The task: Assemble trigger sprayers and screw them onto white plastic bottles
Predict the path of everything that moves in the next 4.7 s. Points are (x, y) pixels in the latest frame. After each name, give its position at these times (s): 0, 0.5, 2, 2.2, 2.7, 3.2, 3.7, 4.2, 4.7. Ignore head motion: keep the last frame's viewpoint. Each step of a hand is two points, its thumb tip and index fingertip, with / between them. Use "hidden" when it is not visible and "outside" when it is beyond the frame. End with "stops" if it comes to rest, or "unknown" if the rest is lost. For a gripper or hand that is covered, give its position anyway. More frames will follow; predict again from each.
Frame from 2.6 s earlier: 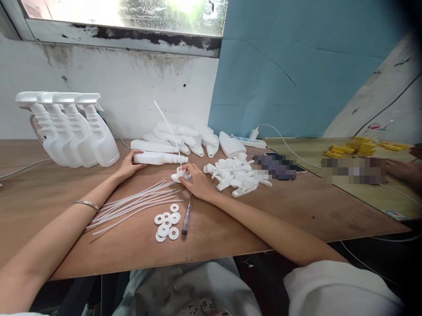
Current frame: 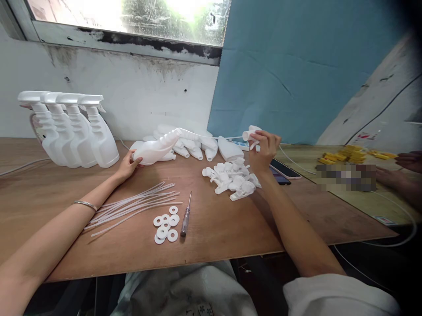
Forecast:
white plastic bottle: (154, 151) (154, 151) (156, 152) (156, 153) (160, 156) (161, 159) (161, 160) (154, 166) (157, 163)
white trigger sprayer with dip tube: (253, 134) (257, 134) (262, 129) (271, 127) (230, 137) (195, 164) (193, 164) (184, 183) (197, 172)
right hand: (254, 140)/(249, 137) (258, 138)/(254, 136) (261, 135)/(252, 132) (269, 134)/(260, 128) (231, 145)/(228, 138) (200, 165)/(195, 161) (198, 166)/(193, 162) (178, 188)/(180, 179) (186, 174)/(191, 176)

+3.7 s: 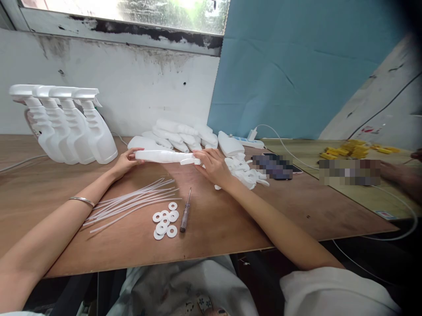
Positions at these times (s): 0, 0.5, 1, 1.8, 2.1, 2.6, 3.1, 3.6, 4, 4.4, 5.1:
white plastic bottle: (160, 156) (153, 162) (156, 159) stops
white trigger sprayer with dip tube: (192, 160) (184, 179) (197, 168) stops
left hand: (145, 161)/(143, 150) (137, 152)/(139, 148) (137, 150)/(140, 153) (136, 152)/(139, 151) (135, 151)/(140, 150) (136, 157)/(136, 150) (131, 153)/(133, 150) (130, 150)/(134, 149) (135, 160)/(136, 149) (135, 158)/(133, 149) (127, 143)/(139, 148)
right hand: (197, 162)/(192, 158) (177, 184)/(179, 175) (185, 170)/(191, 172) unknown

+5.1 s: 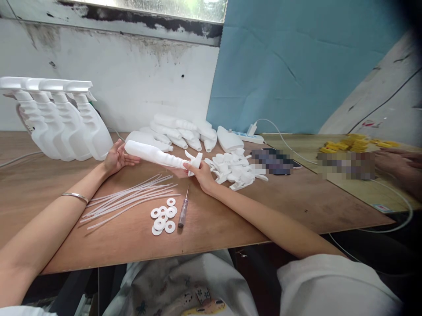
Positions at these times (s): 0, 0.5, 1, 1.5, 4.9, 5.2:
white plastic bottle: (152, 154) (153, 154) (153, 153) (151, 153) (128, 144) (127, 148)
white trigger sprayer with dip tube: (195, 162) (196, 161) (196, 162) (195, 163) (137, 101) (134, 100)
left hand: (123, 139)/(136, 144) (134, 145)/(138, 144) (129, 142)/(141, 145) stops
right hand: (185, 163)/(188, 166) (186, 163)/(189, 163) (186, 163)/(187, 164) (185, 163)/(187, 169) (119, 117)/(130, 109) (119, 115)/(132, 106)

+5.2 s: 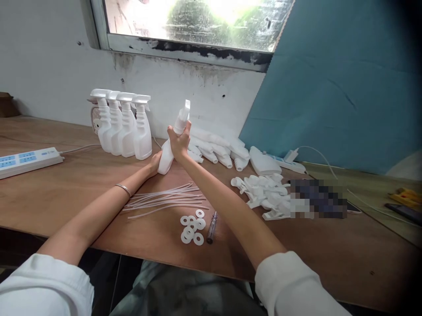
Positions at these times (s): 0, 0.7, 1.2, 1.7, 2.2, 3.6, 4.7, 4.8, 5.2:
white plastic bottle: (168, 153) (165, 141) (164, 139) (155, 137) (154, 136) (161, 138) stops
white trigger sprayer with dip tube: (185, 113) (166, 105) (164, 104) (154, 103) (154, 102) (160, 103) stops
white trigger sprayer head: (238, 183) (238, 183) (238, 183) (238, 183) (238, 183) hidden (216, 181) (217, 179) (202, 195)
white ring washer: hidden hidden hidden hidden hidden hidden (188, 210) (188, 205) (189, 190)
right hand: (170, 125)/(181, 118) (160, 143)/(169, 146) (158, 139)/(166, 147) (150, 135)/(159, 143) (147, 144)/(161, 150) (233, 182)/(226, 178) (221, 186)/(217, 172) (221, 185)/(217, 170) (204, 202)/(201, 186)

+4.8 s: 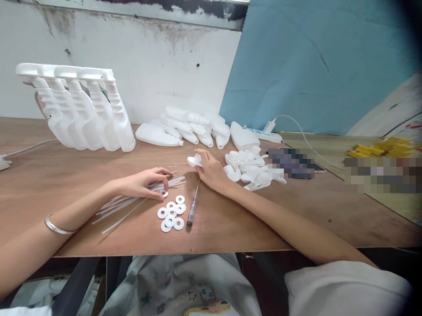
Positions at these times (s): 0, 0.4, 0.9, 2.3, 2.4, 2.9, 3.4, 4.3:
white trigger sprayer head: (195, 161) (178, 180) (177, 184) stops
white ring washer: (165, 193) (166, 177) (172, 177) (175, 183) stops
left hand: (165, 199)/(167, 194) (166, 180)/(164, 184) (172, 175)/(170, 180) (176, 189)/(172, 185) stops
right hand: (199, 166)/(194, 152) (182, 187)/(176, 170) (179, 191)/(176, 169) (179, 191)/(178, 189) stops

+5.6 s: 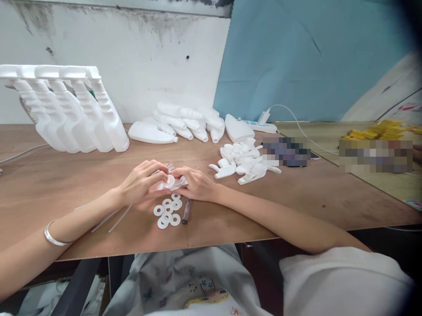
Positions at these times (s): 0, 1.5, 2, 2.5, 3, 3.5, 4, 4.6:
white trigger sprayer head: (173, 183) (173, 179) (170, 178) (175, 179) (172, 171) (170, 176) stops
white ring washer: (170, 180) (172, 178) (171, 177) (174, 178) (171, 171) (169, 174) stops
right hand: (172, 191)/(173, 177) (178, 183)/(176, 172) (178, 180)/(174, 171) (182, 179)/(173, 173) (183, 175)/(173, 164) (179, 180)/(172, 169) (182, 182)/(173, 170) (181, 180)/(173, 172)

